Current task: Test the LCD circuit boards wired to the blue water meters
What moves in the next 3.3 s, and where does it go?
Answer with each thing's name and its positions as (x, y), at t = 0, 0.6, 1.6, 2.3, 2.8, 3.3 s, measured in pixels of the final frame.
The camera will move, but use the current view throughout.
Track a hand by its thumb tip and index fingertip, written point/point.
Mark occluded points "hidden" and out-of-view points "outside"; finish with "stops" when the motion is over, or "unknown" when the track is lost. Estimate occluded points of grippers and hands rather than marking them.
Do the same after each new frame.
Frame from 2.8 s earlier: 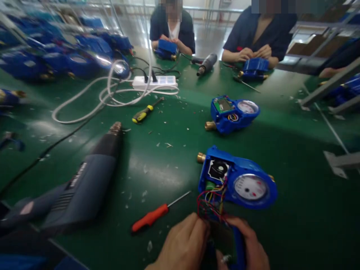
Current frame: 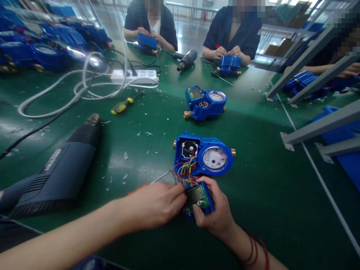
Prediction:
LCD circuit board in blue housing: (197, 200) (197, 205) (198, 200) (193, 202) (190, 203) (190, 204)
left hand: (179, 205)/(178, 206) (181, 198)/(181, 203) (177, 202)/(169, 214) (174, 203)/(173, 211) (154, 209)/(159, 202) (148, 205)/(154, 193)
right hand: (196, 205)/(199, 181) (192, 213)/(199, 187) (196, 216)/(205, 181) (184, 233)/(200, 182) (179, 234)/(198, 185) (182, 224)/(198, 186)

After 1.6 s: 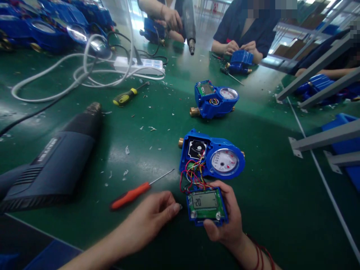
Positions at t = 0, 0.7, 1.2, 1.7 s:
LCD circuit board in blue housing: (206, 205) (199, 206) (197, 207) (195, 208)
left hand: (181, 205)/(172, 216) (178, 205)/(176, 213) (157, 211)/(163, 204) (151, 206)/(157, 193)
right hand: (204, 224)/(213, 185) (189, 240)/(207, 186) (184, 240)/(206, 188) (186, 229)/(205, 190)

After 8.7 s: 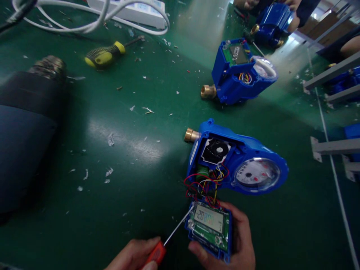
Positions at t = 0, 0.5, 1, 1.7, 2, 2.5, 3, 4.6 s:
LCD circuit board in blue housing: (210, 229) (208, 227) (211, 230) (210, 236) (208, 239) (209, 237) (210, 236) (215, 240)
orange-handled screwdriver: hidden hidden (129, 202) (135, 215) stops
right hand: (194, 244)/(219, 207) (196, 245)/(219, 205) (196, 255)/(220, 207) (193, 269)/(216, 214) (186, 258)/(217, 215) (192, 259)/(216, 213) (193, 262)/(218, 212) outside/(228, 214)

